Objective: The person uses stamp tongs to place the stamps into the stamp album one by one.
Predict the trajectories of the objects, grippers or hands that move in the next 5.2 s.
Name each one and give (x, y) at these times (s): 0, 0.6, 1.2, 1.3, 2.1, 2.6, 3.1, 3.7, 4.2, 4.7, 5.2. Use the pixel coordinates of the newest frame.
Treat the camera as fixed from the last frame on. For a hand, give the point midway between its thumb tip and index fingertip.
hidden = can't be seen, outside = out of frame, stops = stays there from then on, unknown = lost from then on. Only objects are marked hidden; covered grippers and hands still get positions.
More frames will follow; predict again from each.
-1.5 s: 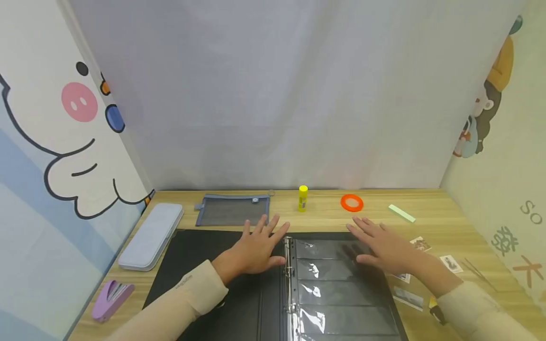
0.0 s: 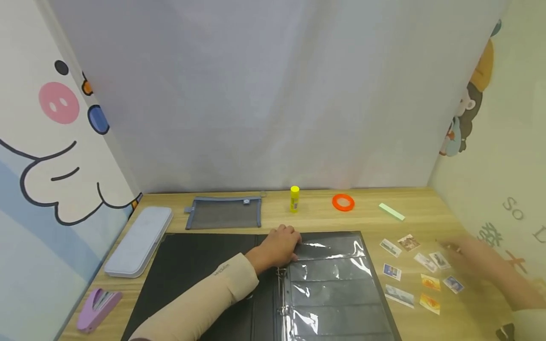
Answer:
metal stamp tongs: (449, 247) (408, 243) (401, 241) (399, 236) (330, 221) (317, 239) (317, 242) (361, 222) (421, 234) (423, 240) (407, 222)
white stamp with dark green picture: (391, 247) (391, 247) (389, 246) (387, 242) (319, 228) (311, 249) stops
reddish-brown stamp: (409, 242) (409, 242) (409, 242) (409, 242) (409, 242) (409, 242) (409, 242) (409, 242) (409, 242) (408, 244) (391, 229)
right hand: (427, 244) (394, 241) (392, 239) (389, 234) (325, 219) (313, 233) (312, 236) (354, 219) (407, 232) (414, 236) (398, 220)

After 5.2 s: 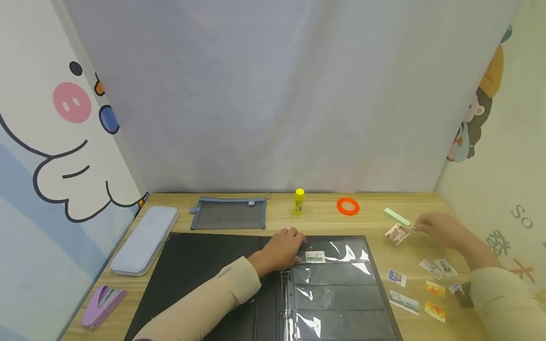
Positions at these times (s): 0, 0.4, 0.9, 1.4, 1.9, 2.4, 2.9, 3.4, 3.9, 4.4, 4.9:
metal stamp tongs: (413, 227) (375, 219) (349, 226) (345, 237) (347, 236) (387, 246) (407, 264) (405, 270) (394, 250) (346, 240) (324, 251)
reddish-brown stamp: (397, 234) (360, 226) (337, 236) (341, 251) stops
blue and purple stamp: (397, 278) (397, 278) (397, 278) (397, 278) (397, 278) (397, 278) (397, 278) (396, 278) (382, 259) (335, 249) (318, 261)
left hand: (298, 247) (299, 247) (299, 247) (299, 247) (299, 247) (302, 251) (300, 268) stops
right hand: (404, 225) (369, 216) (344, 222) (341, 231) (343, 231) (378, 240) (395, 257) (395, 263) (385, 244) (342, 235) (321, 245)

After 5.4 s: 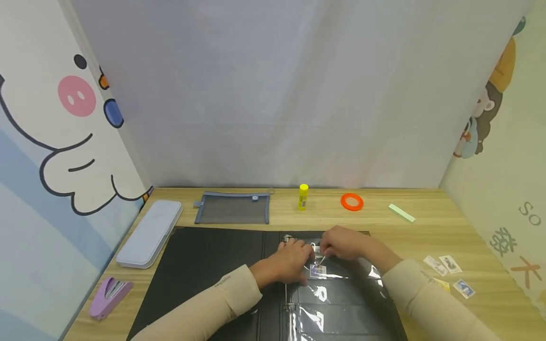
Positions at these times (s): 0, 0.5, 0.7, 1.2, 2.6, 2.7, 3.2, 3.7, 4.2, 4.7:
metal stamp tongs: (323, 258) (335, 246) (362, 242) (425, 251) (412, 265) (405, 255) (364, 235) (350, 249) (353, 258) (361, 248)
long grey landscape stamp: (408, 298) (408, 298) (408, 298) (408, 298) (400, 274) (393, 264) (353, 243) (343, 261) (347, 271) (348, 273)
right hand: (319, 250) (331, 240) (355, 236) (416, 245) (404, 258) (396, 249) (358, 230) (344, 243) (346, 251) (354, 242)

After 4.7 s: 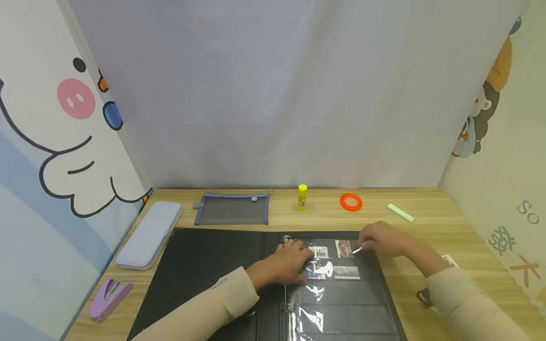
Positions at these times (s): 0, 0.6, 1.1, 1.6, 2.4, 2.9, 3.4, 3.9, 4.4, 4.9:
metal stamp tongs: (360, 248) (424, 249) (450, 258) (447, 263) (390, 249) (347, 260) (332, 276) (330, 280) (344, 266) (405, 253)
pale pinkish-white stamp: (435, 265) (435, 265) (435, 265) (434, 266) (379, 256) (338, 271) (326, 290) (325, 297) stops
left hand: (306, 264) (309, 281) (309, 288) stops
right hand: (354, 242) (415, 243) (441, 255) (436, 257) (381, 242) (343, 254) (329, 268) (326, 272) (339, 260) (395, 247)

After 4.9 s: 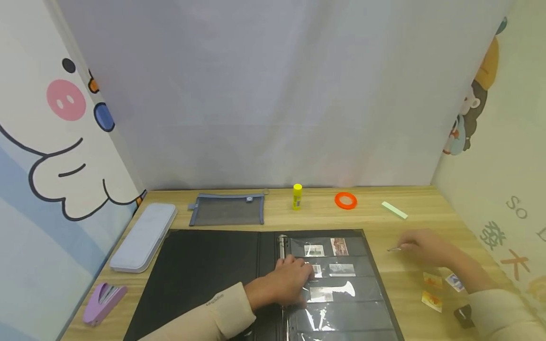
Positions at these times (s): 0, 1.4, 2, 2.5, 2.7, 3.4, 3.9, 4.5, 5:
metal stamp tongs: (398, 249) (455, 254) (396, 245) (355, 256) (351, 265) (353, 277) (362, 263) (424, 267) (442, 271)
white stamp with grey-green picture: hidden (440, 256) (383, 252) (345, 269) (345, 278) (348, 292) stops
left hand: (304, 286) (304, 286) (304, 287) (304, 286) (304, 286) (303, 286) (304, 285) (311, 304) (310, 315)
right hand: (389, 243) (441, 248) (387, 239) (349, 250) (346, 256) (346, 267) (355, 257) (414, 258) (430, 264)

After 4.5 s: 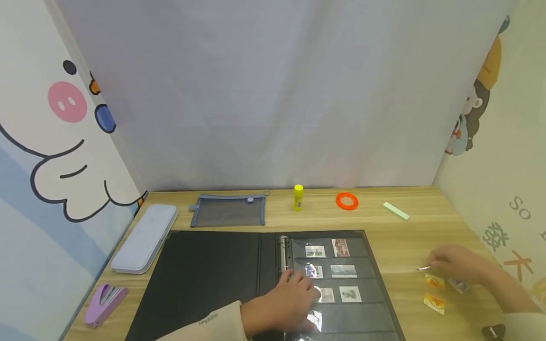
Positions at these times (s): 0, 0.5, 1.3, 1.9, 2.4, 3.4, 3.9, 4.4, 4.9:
metal stamp tongs: (427, 268) (445, 273) (415, 263) (358, 271) (333, 288) (325, 305) (325, 303) (327, 300) (327, 299)
orange-yellow stamp: (435, 281) (435, 281) (405, 273) (350, 283) (328, 302) (321, 322) stops
left hand: (312, 306) (311, 317) stops
right hand: (416, 259) (432, 265) (406, 256) (352, 263) (329, 278) (319, 295) (319, 293) (322, 293) (323, 289)

